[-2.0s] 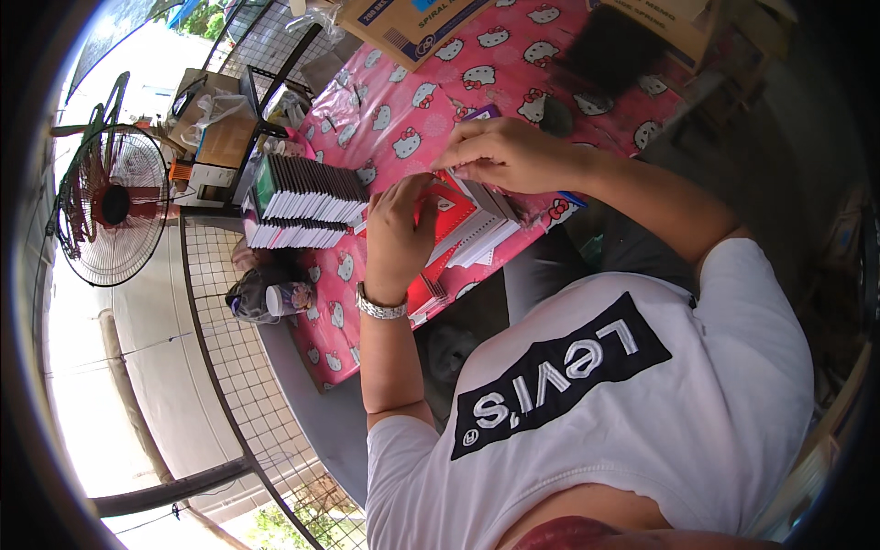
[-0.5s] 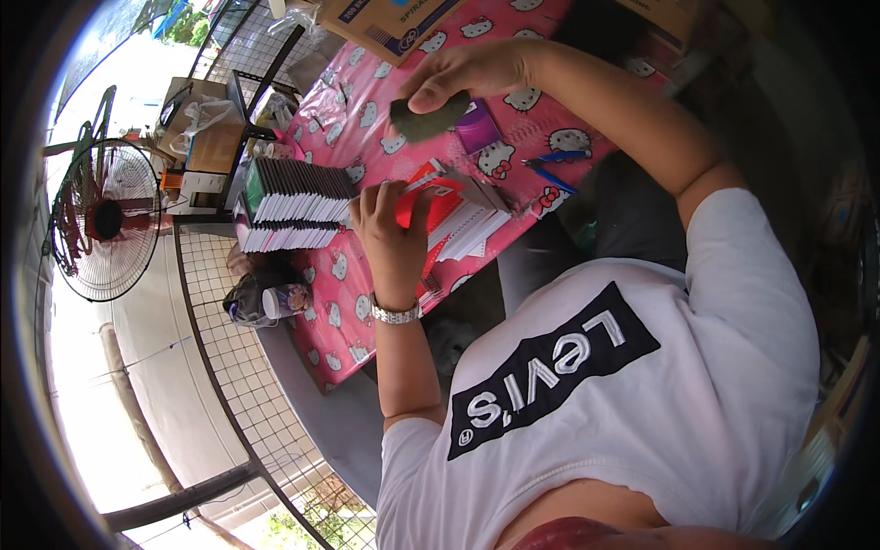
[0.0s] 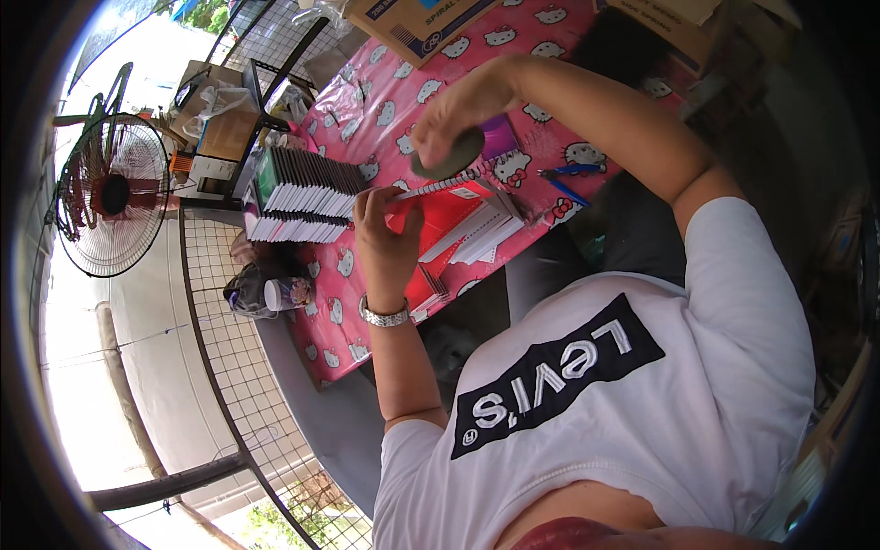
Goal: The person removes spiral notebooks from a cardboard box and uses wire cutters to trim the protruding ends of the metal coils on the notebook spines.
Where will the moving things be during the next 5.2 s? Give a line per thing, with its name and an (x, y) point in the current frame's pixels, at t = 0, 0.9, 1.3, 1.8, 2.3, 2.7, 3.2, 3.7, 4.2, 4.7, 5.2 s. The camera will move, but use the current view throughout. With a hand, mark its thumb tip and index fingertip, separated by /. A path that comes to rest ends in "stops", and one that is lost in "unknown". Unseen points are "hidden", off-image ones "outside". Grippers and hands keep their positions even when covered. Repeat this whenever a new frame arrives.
blue-handled wire cutters: (567, 180) (567, 180) (545, 175) (401, 249) (542, 184) (569, 178) stops
dark green pad: (451, 154) (553, 107) (561, 111) stops
red notebook: (440, 209) (433, 195) (421, 158) (393, 171) (392, 292) (414, 274) (391, 272) stops
red notebook: hidden hidden (434, 208) (434, 208) (434, 208) (434, 208) (434, 208) (446, 206) (444, 206) (424, 215) (453, 203)
black spiral coil: (457, 177) (424, 165) (420, 149) (404, 155) (391, 286) (433, 271) hidden hidden hidden hidden hidden
left hand: (415, 207)/(403, 191) (404, 196)/(398, 190) (406, 194)/(398, 186) (392, 214)/(384, 204) (369, 280)/(370, 272) (412, 271)/(393, 255) (458, 234)/(446, 207) (433, 192)/(431, 173) (431, 191)/(429, 175) (399, 178)/(408, 164) (440, 199)/(433, 174)
right hand: (438, 167)/(452, 161) (535, 122)/(539, 93) (558, 187)/(557, 156) (466, 234)/(443, 212) (569, 182)/(559, 158) (568, 122)/(563, 106) (540, 88)/(539, 85) (598, 87)/(598, 80) (553, 73)/(543, 54) (445, 177)/(427, 181) (471, 221)/(461, 160)

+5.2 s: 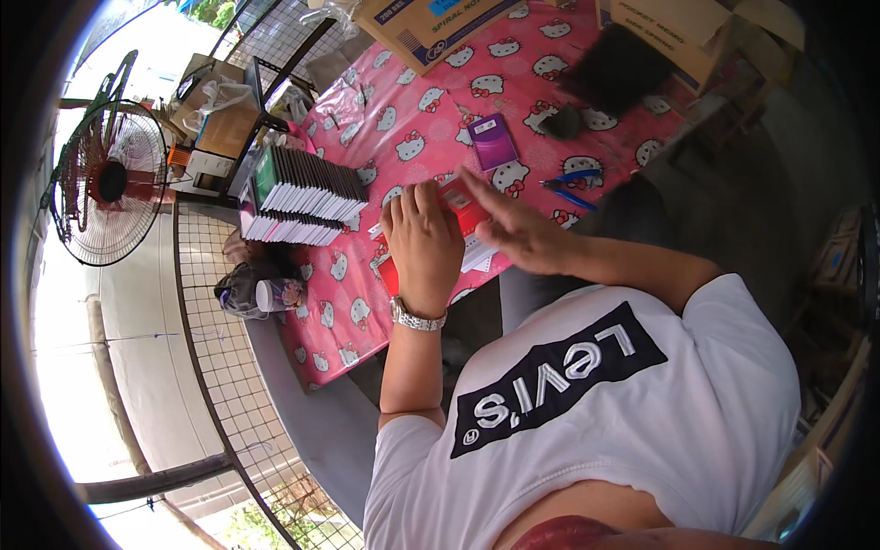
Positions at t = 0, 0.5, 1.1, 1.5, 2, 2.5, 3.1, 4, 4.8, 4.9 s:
blue-handled wire cutters: (569, 187) (569, 187) (569, 187) (569, 187) (569, 187) (569, 187) (569, 187) (430, 238) (425, 205) (500, 165)
dark green pad: (562, 124) (562, 124) (562, 124) (533, 140) (464, 182) (454, 160) (445, 152) (554, 128) stops
red notebook: (457, 209) (460, 206) (464, 211) (470, 208) (458, 221) (450, 223) (439, 219) (416, 196) (332, 235) (327, 264)
black spiral coil: hidden (491, 189) (489, 190) (489, 219) (490, 207) (475, 196) (435, 191) (430, 170) (340, 212) (361, 231)
left hand: (441, 205)/(435, 181) (448, 203)/(444, 188) (454, 206)/(448, 190) (456, 216)/(451, 198) (463, 215)/(440, 199) (468, 209)/(435, 193) (420, 213)/(408, 202) (405, 210)/(401, 204) (335, 255)/(328, 250) (331, 280)/(326, 277)
right hand: (471, 229)/(464, 168) (494, 166)/(467, 165) (490, 177)/(467, 177) (501, 132)/(501, 117) (489, 177)/(464, 179) (479, 181)/(447, 177) (464, 156)/(455, 149) (464, 246)/(441, 201) (466, 206)/(450, 166) (509, 177)/(503, 142)

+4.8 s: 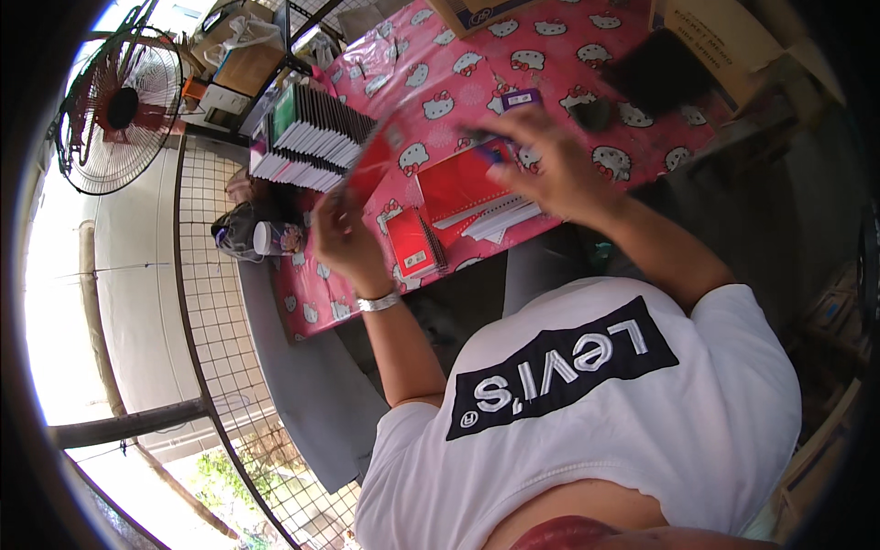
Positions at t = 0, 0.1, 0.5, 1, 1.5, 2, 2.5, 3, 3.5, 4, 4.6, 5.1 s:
blue-handled wire cutters: (488, 148) (553, 131) (605, 169) stops
dark green pad: (593, 115) (593, 115) (593, 115) (593, 115) (593, 115) (593, 115) (593, 115) (593, 115) (593, 115) (593, 115) (547, 126) (491, 141)
red notebook: (374, 162) (350, 201) (403, 242) (447, 258) stops
red notebook: (465, 180) (465, 180) (465, 180) (465, 180) (471, 169) (467, 165) (481, 156) (487, 169) (488, 171) (483, 172) (482, 170) (470, 180)
black spiral coil: (360, 155) (377, 179) (420, 239) (427, 233) hidden hidden hidden hidden hidden hidden hidden hidden
black spiral coil: hidden hidden hidden hidden hidden (539, 177) (555, 193) (534, 171) (525, 171) (524, 161) (522, 179) (512, 166)
left hand: (347, 199)/(340, 193) (337, 227)/(332, 224) (392, 269)/(386, 274) (407, 239)/(389, 235) (477, 193)/(481, 177) (473, 182)/(474, 167) (472, 176)/(474, 154) (483, 159)/(480, 144) (492, 152)/(478, 148) (485, 155)/(475, 149) (478, 165)/(474, 150) (481, 172)/(460, 153)
right hand: (500, 169)/(490, 125) (543, 151)/(542, 115) (593, 133)/(597, 117) (639, 91)/(640, 85) (564, 166)/(544, 141) (530, 192)/(514, 170) (545, 138)/(523, 142) (518, 149)/(501, 132) (513, 141)/(493, 136) (514, 142)/(491, 137) (525, 100)/(525, 91) (517, 132)/(482, 124)

